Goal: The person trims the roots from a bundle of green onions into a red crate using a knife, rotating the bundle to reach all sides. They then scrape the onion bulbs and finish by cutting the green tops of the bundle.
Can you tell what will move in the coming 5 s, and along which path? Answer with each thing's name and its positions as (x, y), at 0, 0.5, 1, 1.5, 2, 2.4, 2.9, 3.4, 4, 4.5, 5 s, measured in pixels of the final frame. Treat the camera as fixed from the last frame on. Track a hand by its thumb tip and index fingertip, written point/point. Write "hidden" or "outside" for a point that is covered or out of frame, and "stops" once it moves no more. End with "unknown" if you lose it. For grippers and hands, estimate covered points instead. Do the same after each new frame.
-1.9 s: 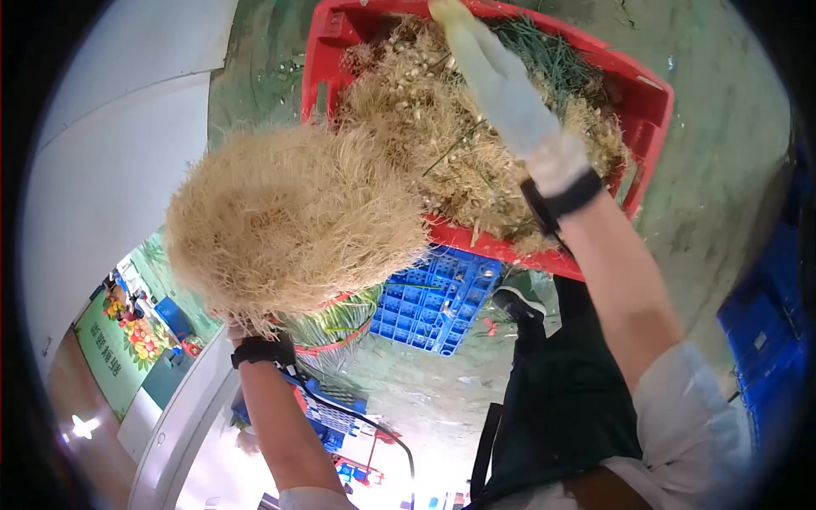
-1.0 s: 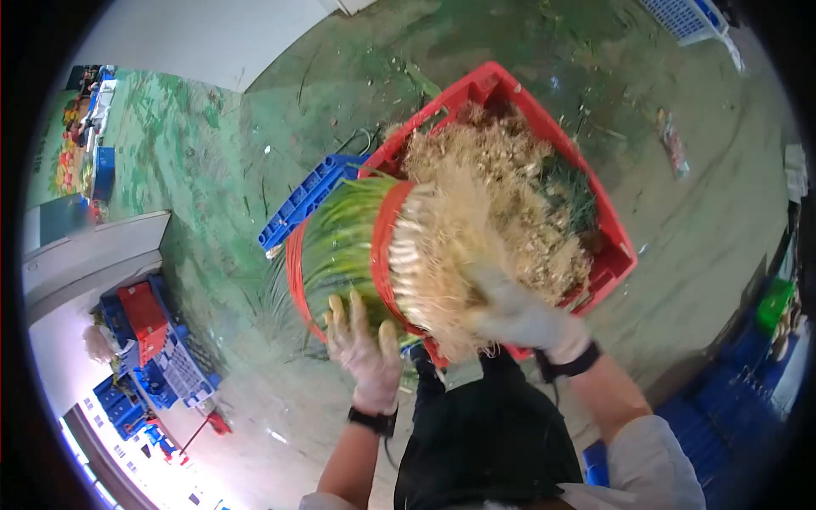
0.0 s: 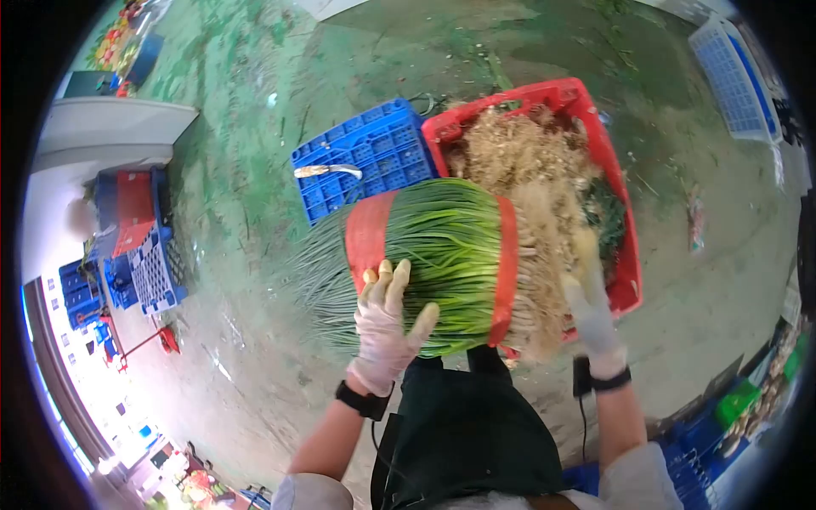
bundle of green onions with red ties: (427, 265) (421, 263) (421, 263) (421, 263) (444, 278) (443, 298) (409, 265) (419, 212) (395, 259) (407, 283) (400, 283)
curved knife with wooden handle: (326, 168) (326, 168) (298, 152) (535, 342) (497, 370) (516, 356) (537, 339) (558, 322) (431, 285) (523, 156) (494, 159)
left hand: (424, 305)/(389, 259) (310, 190)/(316, 181) (301, 174)/(306, 172) (453, 367)/(485, 350) (448, 200)/(442, 202) (453, 216)/(454, 233) (411, 159)/(414, 190) (413, 226)/(376, 152) (451, 304)/(396, 236) (479, 359)/(430, 305) (483, 356)/(439, 292)
right hand: (559, 280)/(572, 236) (583, 370)/(585, 355) (526, 376)/(528, 353) (512, 343)/(505, 321) (509, 355)/(498, 354) (506, 356)/(491, 340) (491, 320)/(469, 303) (538, 311)/(529, 307) (416, 293)/(424, 255) (508, 169)/(517, 168) (480, 176)/(489, 164)

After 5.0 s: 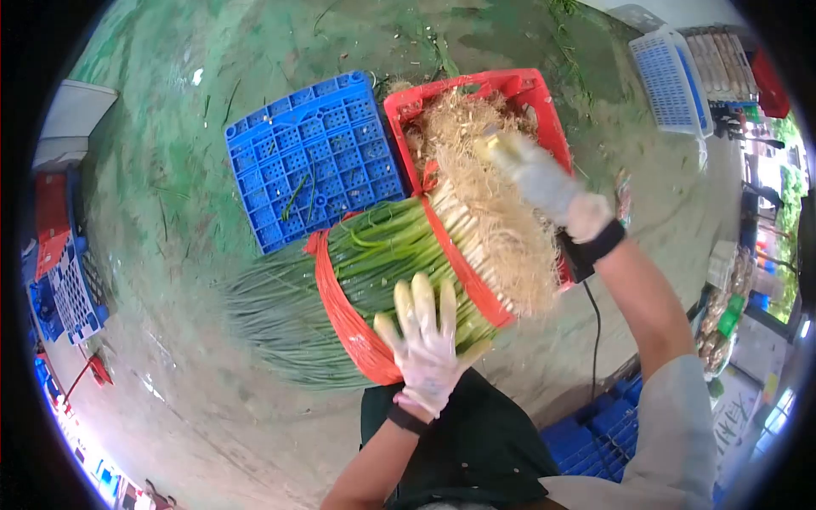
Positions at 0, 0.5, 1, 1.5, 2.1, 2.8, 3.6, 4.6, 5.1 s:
curved knife with wooden handle: (495, 143) (489, 241) (457, 199) (460, 197) (524, 298) (502, 228) (488, 234) (555, 250) (476, 216)
left hand: (486, 343)/(442, 284) (489, 333)/(447, 268) (482, 330)/(455, 275) (480, 326)/(455, 271) (480, 330)/(456, 272) (488, 329)/(450, 272) (488, 326)/(452, 271) (487, 331)/(454, 271) (488, 306)/(446, 240)
right hand: (490, 160)/(488, 147) (491, 262)/(494, 211) (463, 221)/(463, 182) (460, 210)/(465, 181) (531, 327)/(527, 279) (501, 245)/(508, 197) (489, 253)/(488, 222) (548, 277)/(565, 241) (488, 230)/(481, 197)

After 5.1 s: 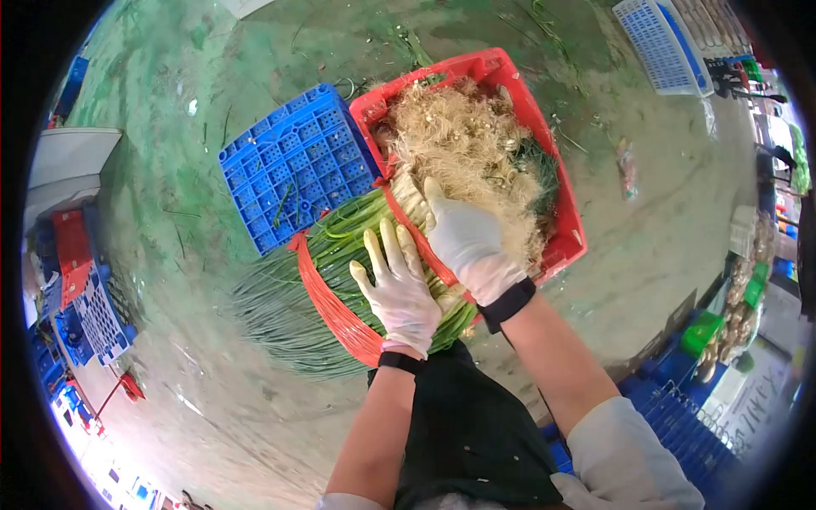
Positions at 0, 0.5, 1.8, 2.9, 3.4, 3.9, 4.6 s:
curved knife with wooden handle: (428, 201) (521, 307) (418, 183) (421, 179) (513, 243) (481, 177) (546, 263)
right hand: (440, 214)/(433, 183) (529, 327)/(524, 286) (432, 195)/(418, 166) (440, 188)/(417, 167) (535, 273)/(515, 219) (487, 202)/(476, 153) (544, 281)/(533, 238)

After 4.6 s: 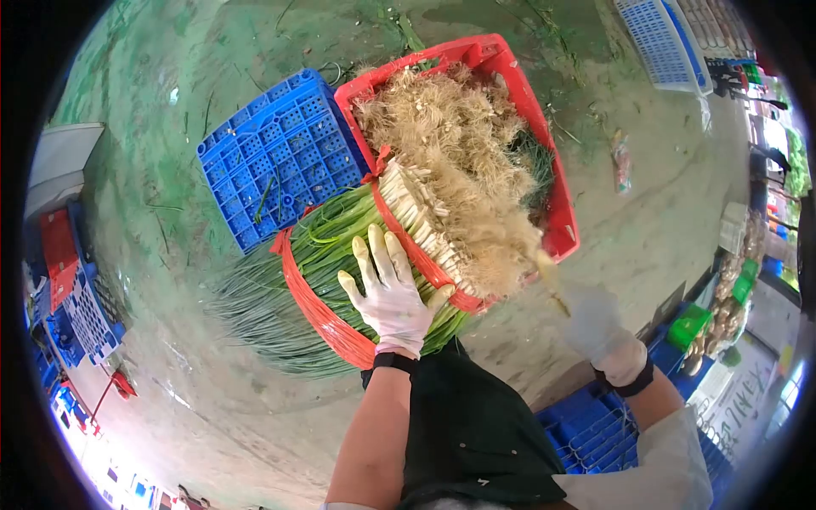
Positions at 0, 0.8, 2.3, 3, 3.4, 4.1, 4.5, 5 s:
bundle of green onions with red ties: (347, 270) (347, 272) (364, 293) (391, 298) (382, 296) (383, 291) stops
curved knife with wooden handle: (546, 278) (513, 273) (484, 297) (514, 292) (475, 261) (511, 277) (481, 259) (470, 255)
left hand: (448, 292)/(387, 234) (448, 290)/(389, 233) (424, 276)/(388, 234) (442, 294)/(407, 264) (432, 280)/(400, 252) stops
right hand: (542, 296)/(533, 251) (525, 311)/(522, 255) (486, 309)/(489, 278) (505, 305)/(527, 279) (492, 282)/(484, 252) (525, 298)/(522, 273) (489, 285)/(492, 251) (475, 273)/(477, 239)

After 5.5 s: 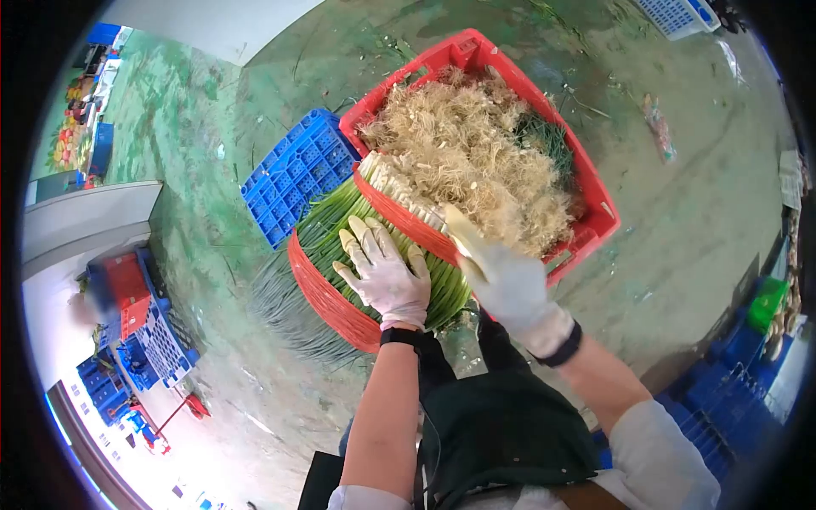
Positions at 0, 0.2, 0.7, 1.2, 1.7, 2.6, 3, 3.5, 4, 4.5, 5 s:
curved knife with wooden handle: (454, 232) (447, 230) (460, 209) (459, 230) (459, 226) (532, 278) (509, 265) (455, 213) (439, 191) (520, 265) (463, 211)
right hand: (463, 260)/(455, 213) (461, 259)/(447, 216) (479, 235)/(468, 194) (477, 254)/(463, 212) (479, 251)/(460, 211) (544, 299)/(531, 269) (513, 279)/(503, 248) (480, 231)/(464, 192) (449, 218)/(443, 173) (527, 282)/(519, 245) (472, 229)/(459, 194)

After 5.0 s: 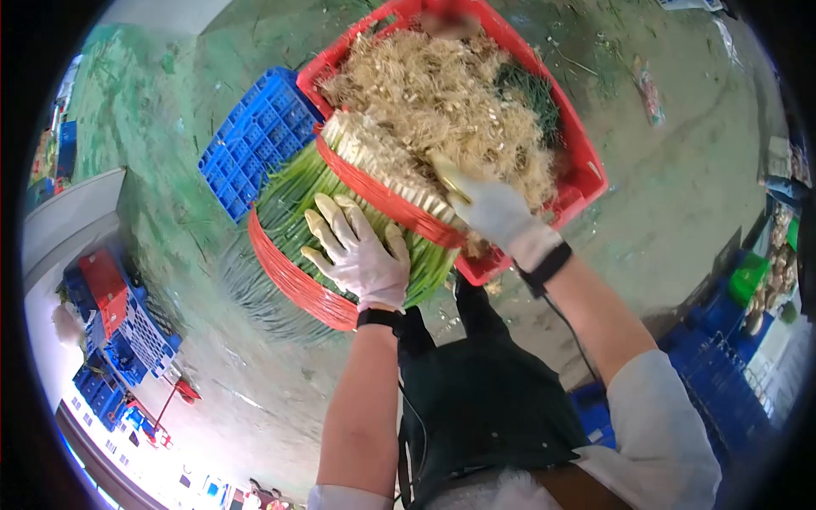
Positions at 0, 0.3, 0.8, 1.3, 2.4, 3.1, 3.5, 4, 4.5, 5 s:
bundle of green onions with red ties: (334, 236) (333, 230) (334, 230) (341, 233) (345, 237) (338, 236) (342, 236) (340, 237) (353, 236) (308, 175)
curved knife with wooden handle: (444, 178) (511, 227) (509, 234) (456, 181) (447, 222) (504, 263) (475, 233) (499, 249) (488, 210) (489, 207)
left hand: (388, 230)/(344, 204) (390, 227)/(344, 203) (389, 230)/(343, 202) (388, 227)/(344, 202) (391, 225)/(342, 197) (390, 228)/(344, 200) (390, 226)/(344, 201) (388, 228)/(341, 200) (448, 277)/(390, 260) (309, 157)/(268, 126)
right hand: (454, 199)/(438, 158) (517, 249)/(504, 204) (518, 253)/(506, 215) (467, 199)/(448, 167) (458, 243)/(446, 200) (509, 287)/(508, 260) (493, 260)/(480, 228) (507, 261)/(496, 227) (489, 241)/(501, 203) (480, 230)/(492, 174)

